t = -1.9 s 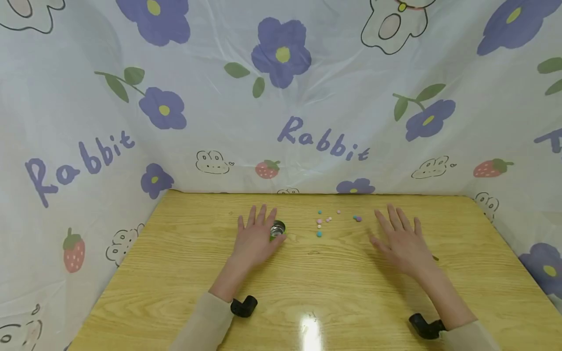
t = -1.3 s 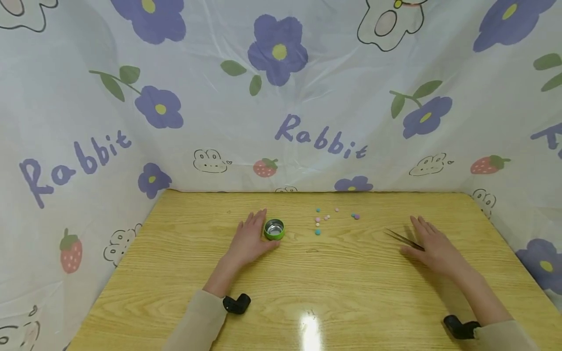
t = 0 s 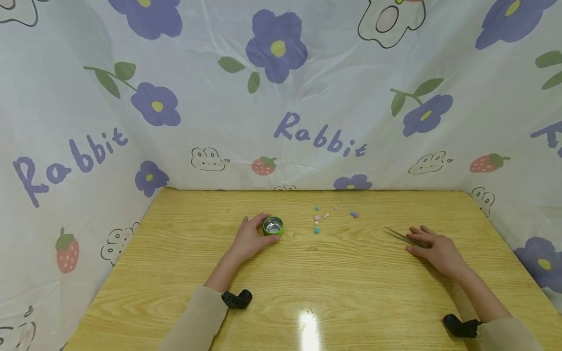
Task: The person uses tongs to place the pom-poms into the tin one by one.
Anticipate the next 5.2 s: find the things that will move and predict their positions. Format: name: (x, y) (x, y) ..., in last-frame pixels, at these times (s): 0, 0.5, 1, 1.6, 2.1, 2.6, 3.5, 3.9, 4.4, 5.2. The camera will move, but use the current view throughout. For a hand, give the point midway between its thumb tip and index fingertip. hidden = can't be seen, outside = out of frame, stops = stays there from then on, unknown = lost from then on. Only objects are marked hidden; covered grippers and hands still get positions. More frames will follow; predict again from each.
metal tweezers: (406, 238) (403, 240) (400, 234) (394, 227) (388, 222) (379, 222) (373, 221) stops
right hand: (396, 239) (397, 241) (396, 235) (391, 227) (384, 224) (377, 224) (371, 222) stops

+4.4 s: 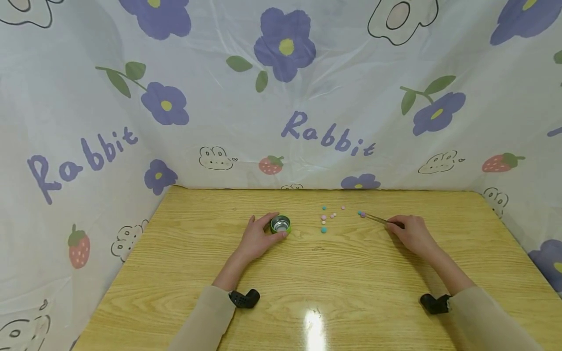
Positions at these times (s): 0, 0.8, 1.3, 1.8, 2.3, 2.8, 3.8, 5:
metal tweezers: (384, 221) (383, 222) (375, 219) (359, 216) (334, 214) (309, 217) (306, 223) (355, 220)
purple pom-pom: (363, 214) (361, 215) (354, 212) (338, 210) (314, 207) (288, 212) hidden hidden
right hand: (377, 222) (376, 223) (368, 222) (352, 220) (330, 217) (305, 220) (300, 225) (350, 222)

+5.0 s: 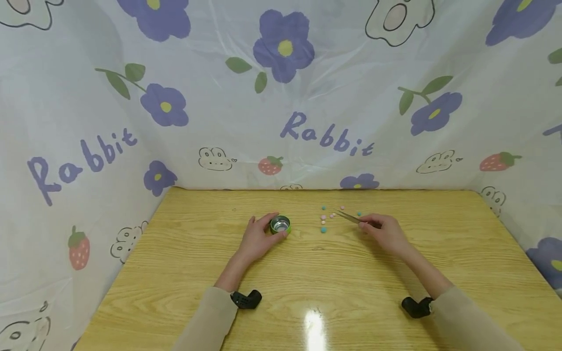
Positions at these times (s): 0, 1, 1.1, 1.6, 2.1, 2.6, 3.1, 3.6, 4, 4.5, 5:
metal tweezers: (354, 219) (382, 223) (382, 223) (383, 222) (381, 221) (379, 221) (378, 221) (378, 221) (375, 222) (360, 220) (344, 220)
small teal pom-pom: (358, 214) (358, 214) (358, 214) (358, 214) (358, 214) (359, 214) (358, 214) (358, 214) (354, 215) (339, 213) (323, 213)
right hand: (350, 222) (374, 224) (374, 223) (375, 223) (372, 221) (371, 222) (371, 223) (371, 223) (367, 223) (353, 222) (337, 222)

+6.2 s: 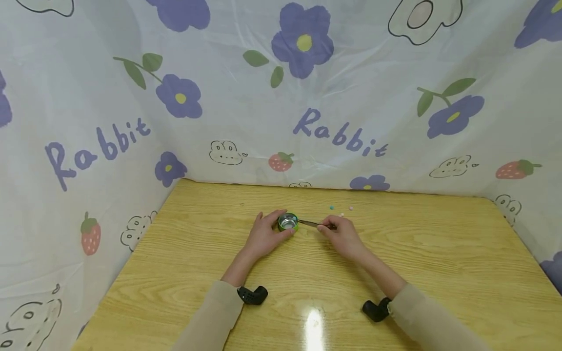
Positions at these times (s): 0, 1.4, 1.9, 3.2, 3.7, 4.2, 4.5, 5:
metal tweezers: (316, 225) (331, 225) (348, 224) (370, 215) stops
right hand: (310, 227) (325, 228) (342, 225) (364, 216) stops

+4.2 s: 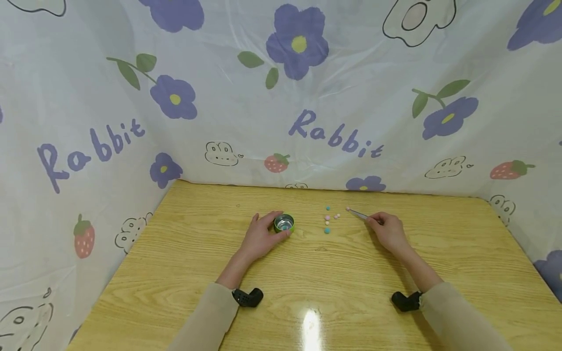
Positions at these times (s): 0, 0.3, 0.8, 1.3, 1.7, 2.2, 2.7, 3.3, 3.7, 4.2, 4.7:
metal tweezers: (364, 216) (365, 216) (365, 217) (364, 217) (355, 217) (339, 218) (329, 218) (317, 221) (311, 222) (310, 222) (316, 224)
small pink pom-pom: (347, 208) (348, 209) (347, 208) (344, 207) (335, 207) (319, 209) (308, 210) (297, 214) (289, 216) hidden hidden
right hand: (358, 218) (359, 218) (359, 218) (355, 219) (347, 218) (333, 220) (322, 220) (310, 223) (304, 224) (303, 224) (309, 225)

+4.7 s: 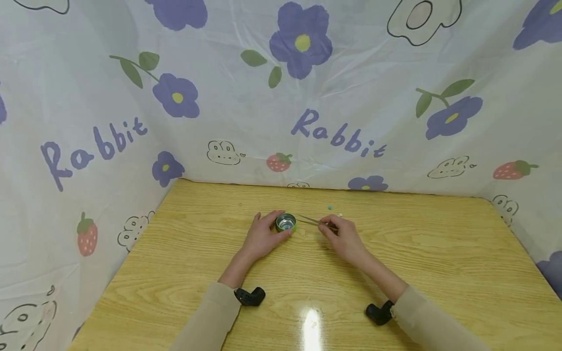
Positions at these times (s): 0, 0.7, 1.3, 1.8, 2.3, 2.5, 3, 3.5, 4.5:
metal tweezers: (318, 223) (345, 215) (348, 212) (347, 213) (347, 214) (347, 215) (347, 218) (347, 218) (338, 210)
right hand: (311, 224) (335, 216) (341, 213) (341, 214) (341, 215) (341, 216) (341, 220) (340, 220) (331, 214)

